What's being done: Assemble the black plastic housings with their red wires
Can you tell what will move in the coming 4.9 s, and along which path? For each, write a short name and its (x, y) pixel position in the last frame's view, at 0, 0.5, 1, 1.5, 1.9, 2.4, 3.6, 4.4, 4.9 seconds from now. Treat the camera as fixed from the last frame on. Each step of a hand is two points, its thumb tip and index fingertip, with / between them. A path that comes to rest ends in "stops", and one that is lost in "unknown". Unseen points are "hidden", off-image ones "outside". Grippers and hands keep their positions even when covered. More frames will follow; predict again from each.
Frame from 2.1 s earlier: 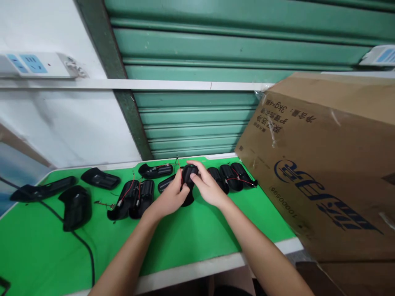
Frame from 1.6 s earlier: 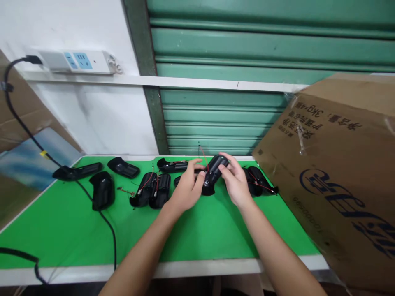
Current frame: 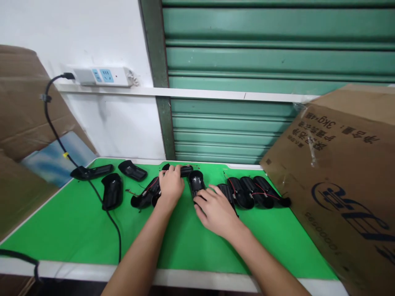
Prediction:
black plastic housing shell: (197, 184) (186, 184) stops
black housing with red wire: (179, 170) (173, 165) (191, 163) (207, 184) (209, 196) (213, 211) (209, 186) stops
left hand: (179, 177)/(181, 168) (175, 169)/(178, 162) (192, 170)/(198, 162) (194, 171)/(198, 161) (204, 192)/(217, 187) (223, 197)/(224, 205) (209, 173)/(214, 169) (213, 174)/(215, 170) (212, 176)/(217, 174)
right hand: (197, 205)/(194, 205) (195, 210)/(190, 202) (204, 187)/(203, 180) (218, 179)/(219, 170) (225, 175)/(221, 176) (219, 177)/(213, 175) (214, 182)/(207, 178) (215, 184)/(215, 165) (215, 184)/(212, 174)

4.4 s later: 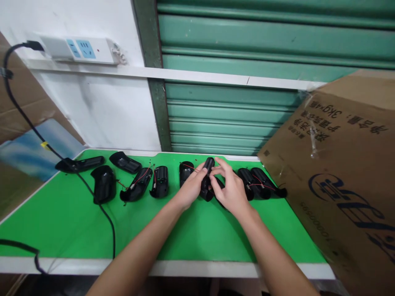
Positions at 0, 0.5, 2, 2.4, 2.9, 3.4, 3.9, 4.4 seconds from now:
left hand: (211, 166)/(213, 162) (210, 168)/(215, 166) (205, 174)/(213, 165) (205, 179)/(210, 164) (209, 172)/(213, 166) (210, 178)/(214, 171) stops
right hand: (213, 176)/(214, 156) (213, 177)/(211, 166) (213, 176)/(210, 179) (213, 178)/(209, 182) (217, 173)/(225, 152) (211, 181)/(214, 154) stops

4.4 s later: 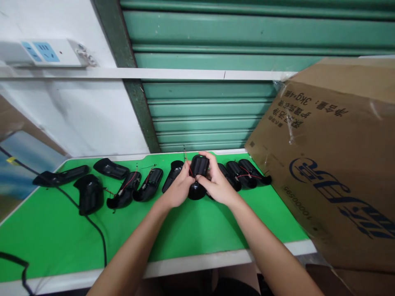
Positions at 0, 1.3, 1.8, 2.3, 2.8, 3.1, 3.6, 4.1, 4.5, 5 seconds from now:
black housing with red wire: (198, 175) (215, 161) (223, 176) (230, 179) stops
black housing with red wire: (149, 184) (149, 184) (149, 184) (153, 178) (157, 171) (153, 164) (190, 178) (195, 177) (195, 196) (196, 188)
left hand: (195, 176)/(200, 168) (195, 171)/(204, 174) (212, 193)/(216, 186) (163, 171)/(161, 163) (157, 173)/(161, 161) (158, 153)/(150, 142) (175, 159)/(176, 152) (192, 169)/(203, 161) (206, 185)/(212, 185) (201, 171)/(206, 182)
right hand: (198, 176)/(198, 154) (213, 173)/(212, 150) (229, 172)/(224, 171) (191, 186)/(199, 196) (168, 202)/(164, 195) (165, 197)/(162, 183) (186, 171)/(182, 168) (192, 170)/(200, 156) (202, 163)/(199, 170) (210, 161)/(210, 163)

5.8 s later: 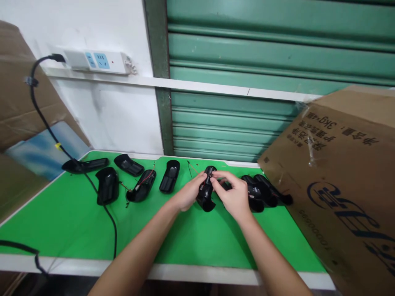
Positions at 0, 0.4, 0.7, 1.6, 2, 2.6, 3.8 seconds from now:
black housing with red wire: (207, 188) (205, 187) (203, 187) (202, 188) (202, 187) (205, 186) (215, 185)
left hand: (211, 172)/(216, 172) (208, 170)/(212, 172) (206, 173)/(213, 170) (206, 174)/(210, 174) (206, 175)/(212, 174) (205, 179)/(211, 177) (210, 185)/(213, 166)
right hand: (213, 177)/(211, 174) (211, 180)/(207, 180) (209, 184)/(205, 169) (209, 183)/(208, 179) (210, 186)/(209, 189) (209, 183)/(213, 183) (213, 188)/(212, 165)

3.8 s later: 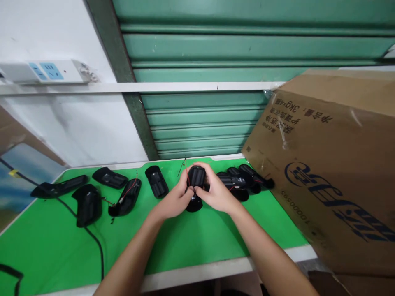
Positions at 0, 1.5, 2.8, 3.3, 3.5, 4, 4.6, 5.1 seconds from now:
black housing with red wire: (195, 186) (195, 185) (197, 192) (195, 192) (194, 193) (190, 195) stops
black housing with red wire: (126, 197) (126, 197) (126, 197) (126, 197) (133, 208) (173, 170) (182, 186) (185, 201)
left hand: (194, 186)/(195, 166) (196, 183)/(196, 164) (198, 183)/(203, 181) (192, 182)/(195, 178) unknown
right hand: (196, 188)/(193, 166) (197, 177)/(192, 163) (180, 186)/(188, 201) (126, 217)/(126, 220) (132, 214)/(133, 212) (172, 183)/(174, 181) (189, 158)/(192, 157) (183, 169)/(176, 169)

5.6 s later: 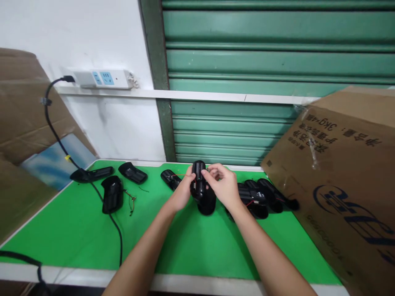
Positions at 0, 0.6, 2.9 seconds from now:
black housing with red wire: (198, 180) (198, 178) (163, 183)
left hand: (198, 172)/(203, 164) (197, 171)/(201, 163) (185, 165)/(197, 165)
right hand: (202, 170)/(207, 172) (203, 171)/(204, 170) (146, 166)/(150, 172)

